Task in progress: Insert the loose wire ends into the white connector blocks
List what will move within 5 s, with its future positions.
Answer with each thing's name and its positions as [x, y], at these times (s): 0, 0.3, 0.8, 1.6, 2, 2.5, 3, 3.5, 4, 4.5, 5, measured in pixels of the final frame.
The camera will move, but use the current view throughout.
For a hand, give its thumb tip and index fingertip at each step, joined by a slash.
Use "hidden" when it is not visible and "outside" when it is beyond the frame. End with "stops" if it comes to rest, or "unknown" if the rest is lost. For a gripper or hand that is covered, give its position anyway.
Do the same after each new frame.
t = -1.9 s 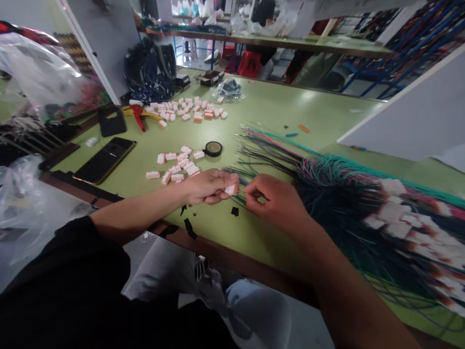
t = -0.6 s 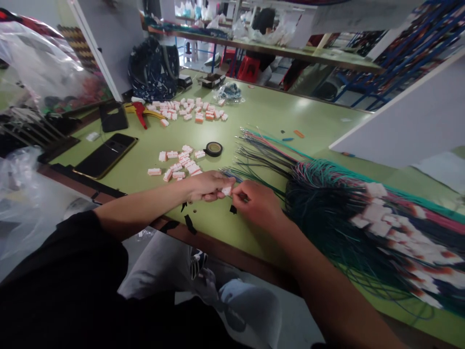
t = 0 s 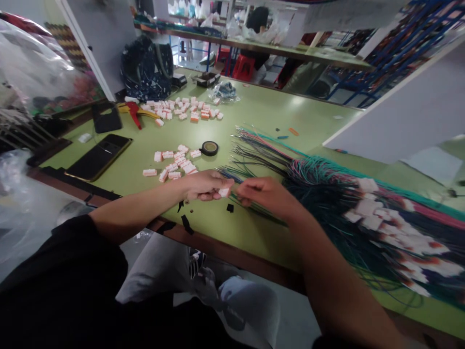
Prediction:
white connector block: [225, 192] [217, 194] [222, 191] [228, 184] [229, 184] [228, 182] [228, 183] [225, 192] [225, 188] [228, 183] [228, 181]
blue wire: hidden [243, 187] [241, 179] [241, 184] [238, 184] [240, 185] [242, 188] [254, 193] [251, 192] hidden hidden
blue wire: hidden hidden hidden hidden hidden hidden hidden [266, 185] [250, 174] [244, 181] [242, 182]
left hand: [235, 183]/[223, 193] [231, 193]/[218, 196] [230, 190]/[224, 193] [233, 183]/[229, 186] [238, 182]/[230, 186] [237, 179]/[229, 185] [240, 183]/[229, 186] [234, 193]/[225, 196] [234, 187]/[227, 190] [235, 184]/[231, 184] [237, 183]/[229, 183]
right hand: [239, 186]/[239, 194] [248, 190]/[248, 191] [241, 181]/[239, 178] [242, 187]/[243, 191] [239, 186]/[239, 192] [237, 183]/[236, 190] [235, 185]/[237, 194] [270, 188]/[269, 190] [251, 177]/[247, 174] [244, 185]/[245, 190] [243, 187]/[244, 192]

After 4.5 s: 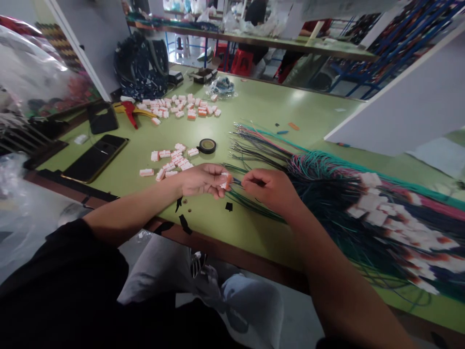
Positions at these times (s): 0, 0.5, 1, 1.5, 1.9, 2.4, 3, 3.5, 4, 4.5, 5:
white connector block: [226, 181] [226, 179] [227, 178] [229, 178] [229, 177] [229, 181] [227, 196] [224, 182] [226, 176] stops
blue wire: [242, 178] [240, 180] [239, 182] [240, 180] [240, 182] [240, 183] [258, 195] [254, 191] [250, 189] hidden hidden
black wire: hidden hidden hidden hidden hidden hidden [273, 162] [270, 161] [244, 172] [240, 176] [239, 178]
left hand: [232, 183]/[228, 182] [234, 181]/[227, 182] [236, 184]/[228, 183] [237, 178]/[230, 180] [239, 175]/[229, 182] [240, 179]/[229, 184] [236, 200]/[226, 201] [231, 184]/[227, 183] [230, 176]/[229, 176] [233, 175]/[229, 175] [237, 178]/[231, 178]
right hand: [243, 183]/[243, 189] [242, 185]/[243, 190] [238, 185]/[240, 193] [243, 183]/[243, 189] [243, 182]/[242, 190] [239, 184]/[240, 190] [273, 163]/[267, 164] [277, 158]/[276, 155] [246, 173]/[242, 174] [242, 178]/[242, 185] [240, 180]/[241, 187]

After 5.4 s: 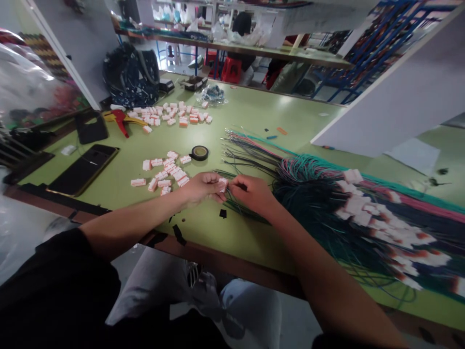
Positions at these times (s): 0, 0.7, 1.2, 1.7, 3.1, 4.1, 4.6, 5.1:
pink wire: hidden [256, 146] [267, 139] [238, 177] [234, 184] [233, 189] hidden hidden
teal wire: hidden hidden hidden hidden hidden hidden [267, 142] [286, 136]
left hand: [232, 186]/[223, 187] [235, 193]/[223, 198] [235, 187]/[225, 192] [230, 186]/[227, 186] stops
right hand: [229, 185]/[233, 193] [256, 150]/[248, 153] [266, 143]/[264, 140] [237, 179]/[232, 182] [234, 185]/[234, 192] [230, 190]/[231, 196] [271, 150]/[267, 151] [280, 139]/[274, 140]

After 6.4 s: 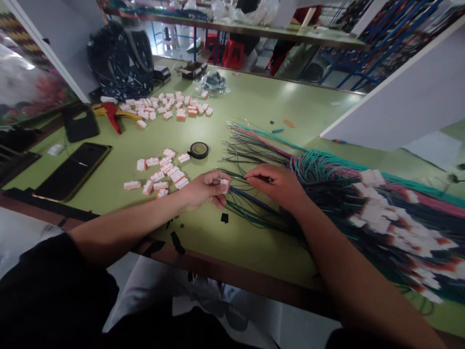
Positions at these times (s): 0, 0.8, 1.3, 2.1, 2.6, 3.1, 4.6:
teal wire: [248, 176] [241, 181] [235, 185] [242, 177] hidden hidden hidden
pink wire: hidden hidden hidden hidden [281, 145] [271, 135] [239, 180]
right hand: [249, 178]/[244, 180] [242, 183]/[239, 188] [236, 184]/[235, 188] [243, 172]/[241, 177] [282, 150]/[278, 150] [274, 138]/[268, 137] [241, 181]/[240, 187]

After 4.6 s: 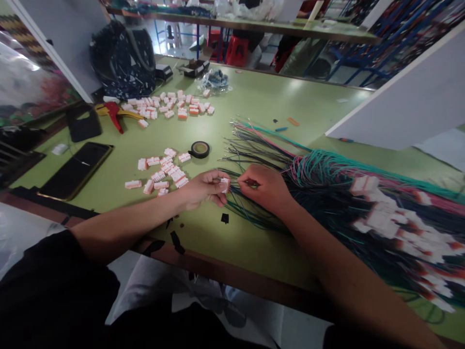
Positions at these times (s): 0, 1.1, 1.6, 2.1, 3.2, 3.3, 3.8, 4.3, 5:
teal wire: hidden hidden [293, 139] [308, 132] [248, 173] [242, 175] [242, 180] [242, 178] [234, 181]
right hand: [241, 181]/[241, 187] [231, 186]/[233, 191] [292, 137]/[290, 136] [300, 135]/[297, 136] [251, 174]/[246, 175] [243, 178]/[239, 180] [243, 181]/[242, 187] [244, 180]/[243, 188] [234, 182]/[233, 189]

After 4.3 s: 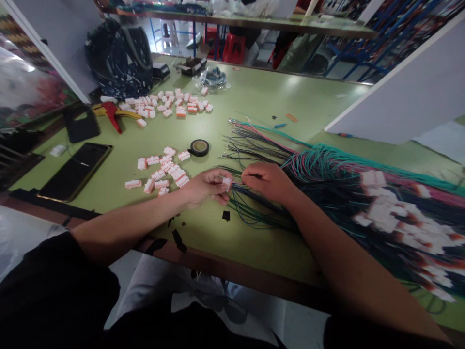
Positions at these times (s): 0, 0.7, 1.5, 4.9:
white connector block: [227, 183] [226, 183] [235, 178] [299, 147]
left hand: [233, 188]/[231, 181] [234, 187]/[230, 181] [236, 183]/[238, 179] [280, 167]/[282, 167]
right hand: [244, 177]/[244, 185] [234, 179]/[234, 186] [233, 190]/[235, 181] [288, 171]/[280, 165]

